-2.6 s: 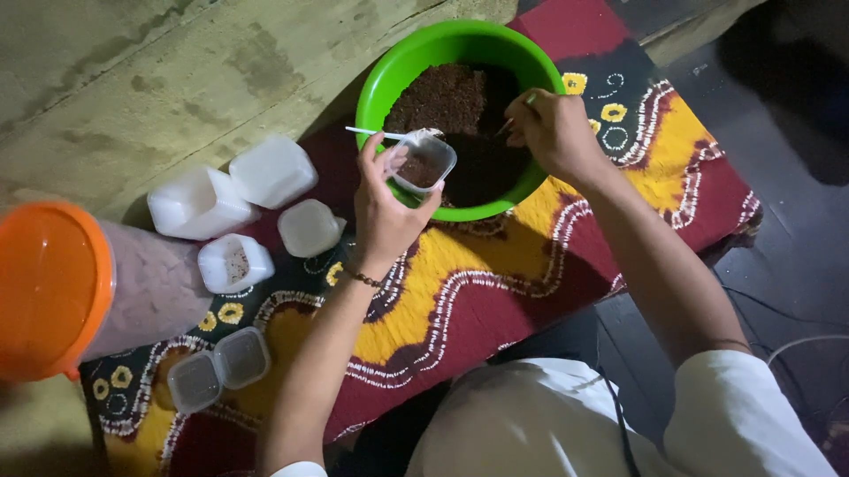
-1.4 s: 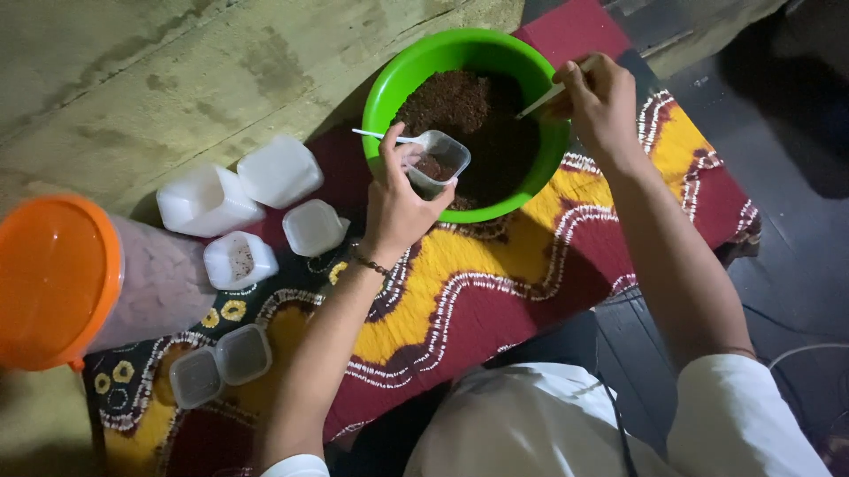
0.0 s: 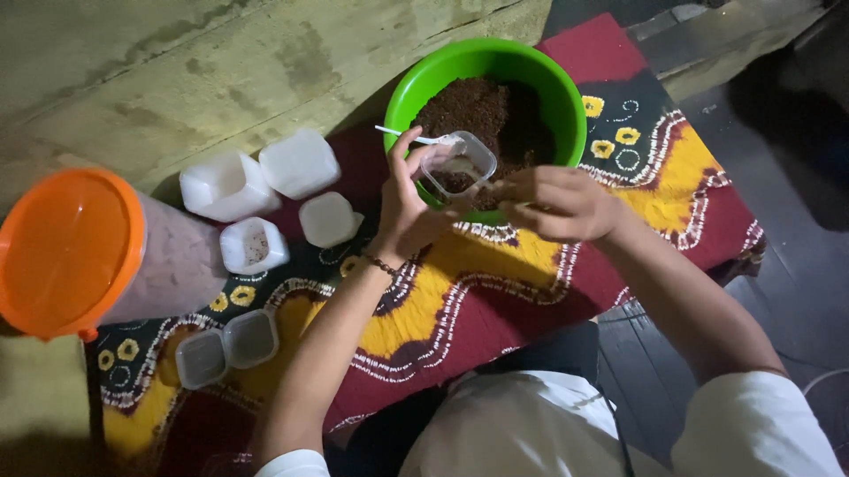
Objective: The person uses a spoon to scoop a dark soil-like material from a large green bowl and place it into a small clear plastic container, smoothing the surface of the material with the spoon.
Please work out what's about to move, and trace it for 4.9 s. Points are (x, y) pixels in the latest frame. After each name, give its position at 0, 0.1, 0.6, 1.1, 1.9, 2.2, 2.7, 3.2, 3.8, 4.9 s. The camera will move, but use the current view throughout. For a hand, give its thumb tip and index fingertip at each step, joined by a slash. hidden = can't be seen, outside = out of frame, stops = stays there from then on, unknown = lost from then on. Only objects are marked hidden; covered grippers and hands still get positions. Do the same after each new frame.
small clear plastic container with soil: (458, 166) (458, 168) (439, 219) (403, 285) (383, 290) stops
metal spoon: (501, 193) (500, 169) (489, 197) (438, 268) (410, 287) (410, 284) (409, 277) (394, 271) (389, 267) (383, 268)
left hand: (482, 198)/(419, 126) (480, 196)/(420, 128) (456, 242)/(394, 188) (420, 304)/(379, 270) (385, 311)/(354, 255) (382, 311)/(355, 255) (385, 310)/(356, 254) (395, 304)/(354, 253) (389, 312)/(350, 244) (398, 311)/(357, 253)
right hand: (506, 210)/(503, 215) (534, 193)/(532, 193) (511, 174)/(502, 179) (458, 254)/(452, 259) (425, 298)/(427, 296) (426, 290)/(427, 292) (430, 277)/(431, 279) (403, 257)/(408, 257) (396, 246)/(400, 244) (382, 253)/(375, 251)

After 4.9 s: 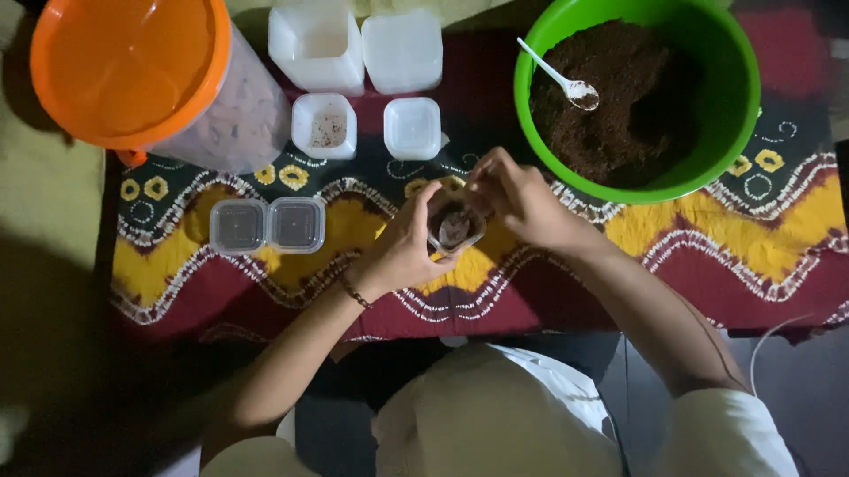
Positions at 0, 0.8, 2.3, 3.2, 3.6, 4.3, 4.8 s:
metal spoon: (471, 205) (485, 202) (477, 242) (481, 243) (477, 244) (487, 244) (494, 236)
left hand: (462, 255)/(445, 178) (466, 245)/(428, 175) (462, 251)/(425, 174) (466, 261)/(449, 169) (441, 251)/(456, 174) (419, 231)/(425, 221) (399, 219)/(424, 212)
right hand: (476, 189)/(471, 184) (496, 195)/(498, 190) (477, 261)/(466, 256) (489, 253)/(487, 261) (485, 262)/(484, 262) (483, 259)/(482, 256) (500, 251)/(492, 245)

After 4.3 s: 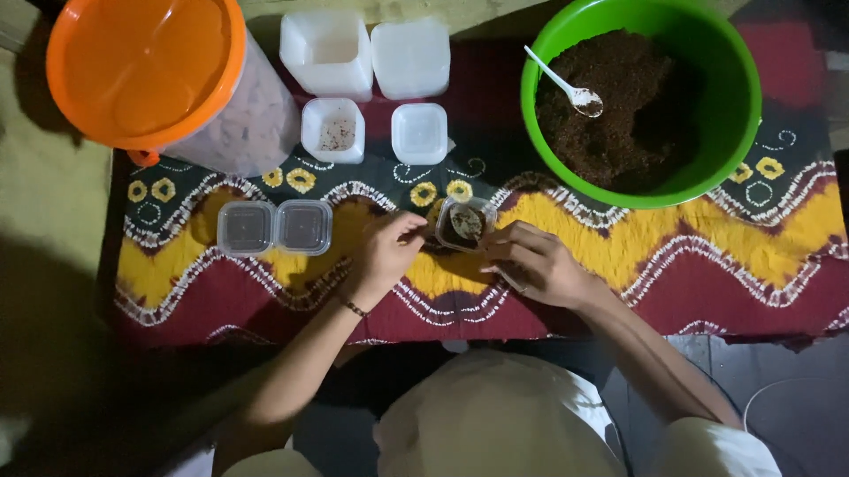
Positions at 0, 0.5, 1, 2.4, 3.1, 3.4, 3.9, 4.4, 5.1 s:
small clear plastic container with soil: (464, 224) (464, 224) (471, 223) (513, 197) (618, 100) stops
metal spoon: (494, 248) (501, 240) (508, 233) (567, 230) (772, 78) (760, 73) (717, 92) (712, 88) (727, 91)
left hand: (424, 235)/(431, 225) (406, 224)/(431, 216) (465, 260)/(460, 183) (515, 230)/(493, 153) (612, 135)/(600, 52) (604, 137)/(597, 52) (605, 136)/(593, 52) (611, 134)/(595, 48) (610, 129)/(592, 44)
right hand: (490, 263)/(489, 259) (506, 255)/(498, 249) (517, 244)/(515, 234) (578, 237)/(573, 237) (784, 78)/(801, 75) (766, 61)/(766, 53) (710, 89)/(703, 95) (729, 77)/(718, 90) (768, 75)/(754, 83)

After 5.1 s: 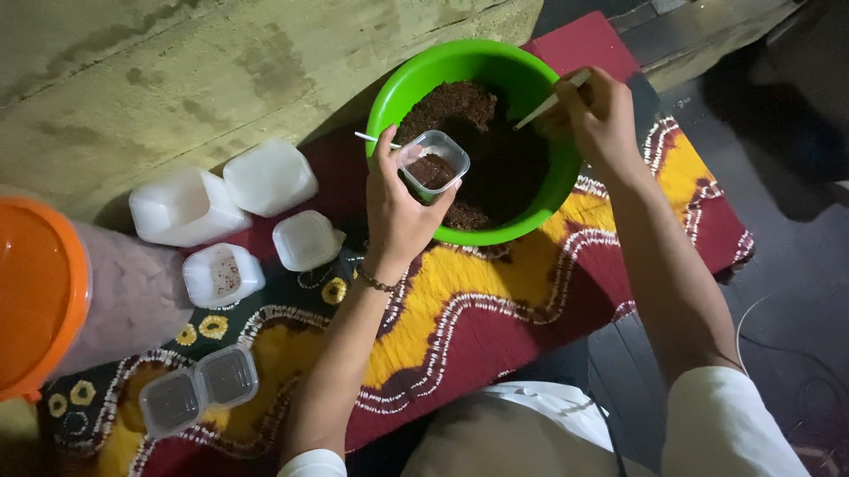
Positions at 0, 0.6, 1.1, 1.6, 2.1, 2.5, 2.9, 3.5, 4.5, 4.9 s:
small clear plastic container with soil: (432, 166) (436, 169) (438, 169) (434, 170) (443, 173) (450, 176) (461, 182) (454, 193) (368, 311) (367, 312)
metal spoon: (541, 109) (551, 94) (495, 115) (471, 189) (479, 192) (505, 137) (503, 150) (500, 163) (387, 283) (387, 289)
left hand: (454, 184)/(397, 129) (459, 188)/(400, 131) (459, 191)/(399, 129) (459, 183)/(392, 123) (469, 193)/(398, 122) (481, 202)/(408, 121) (464, 213)/(421, 129) (469, 219)/(414, 143) (393, 331)/(337, 282) (389, 333)/(333, 280)
right hand: (564, 87)/(558, 95) (574, 62)/(569, 70) (519, 82)/(513, 95) (482, 210)/(479, 213) (508, 220)/(499, 234) (556, 149)/(553, 165) (532, 118)/(533, 115) (538, 135)/(537, 125) (392, 273)/(397, 259) (399, 278)/(404, 274)

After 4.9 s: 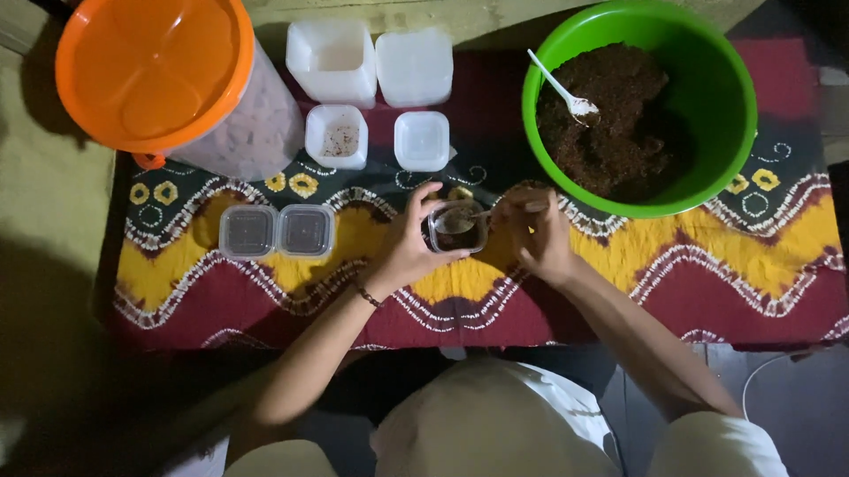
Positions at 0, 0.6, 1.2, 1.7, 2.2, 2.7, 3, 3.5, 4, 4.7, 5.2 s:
metal spoon: (490, 213) (494, 222) (494, 228) (498, 233) (499, 238) (499, 217) (492, 219) (484, 209) (472, 208) stops
right hand: (505, 208)/(515, 204) (497, 226)/(512, 219) (507, 230)/(514, 229) (509, 240)/(520, 238) (515, 251)/(522, 250) (522, 221)/(528, 220) (508, 218)/(516, 218) (510, 197)/(518, 195) (485, 198)/(497, 198) (478, 197)/(485, 195) (473, 193)/(481, 195)

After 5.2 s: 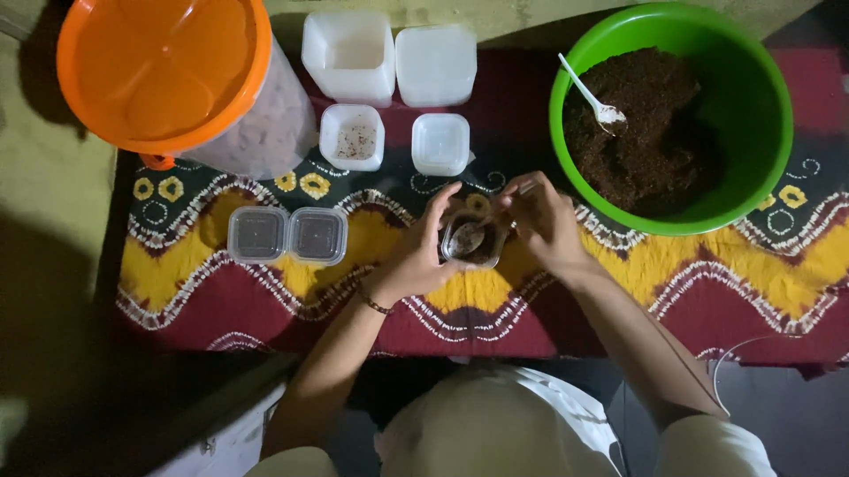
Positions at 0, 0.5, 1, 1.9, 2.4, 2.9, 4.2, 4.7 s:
metal spoon: (494, 217) (503, 215) (503, 213) (509, 225) (507, 227) (511, 224) stops
left hand: (479, 267)/(464, 182) (482, 275)/(464, 190) (481, 266)/(460, 191) (464, 273)/(476, 195) (466, 273)/(475, 194) (482, 267)/(467, 187) (482, 268)/(477, 189) (487, 264)/(481, 175)
right hand: (496, 204)/(505, 207) (533, 195)/(538, 196) (512, 212)/(525, 211) (519, 204)/(532, 210) (509, 213)/(514, 212) (519, 207)/(521, 210) (531, 205)/(530, 203) (523, 203)/(530, 202)

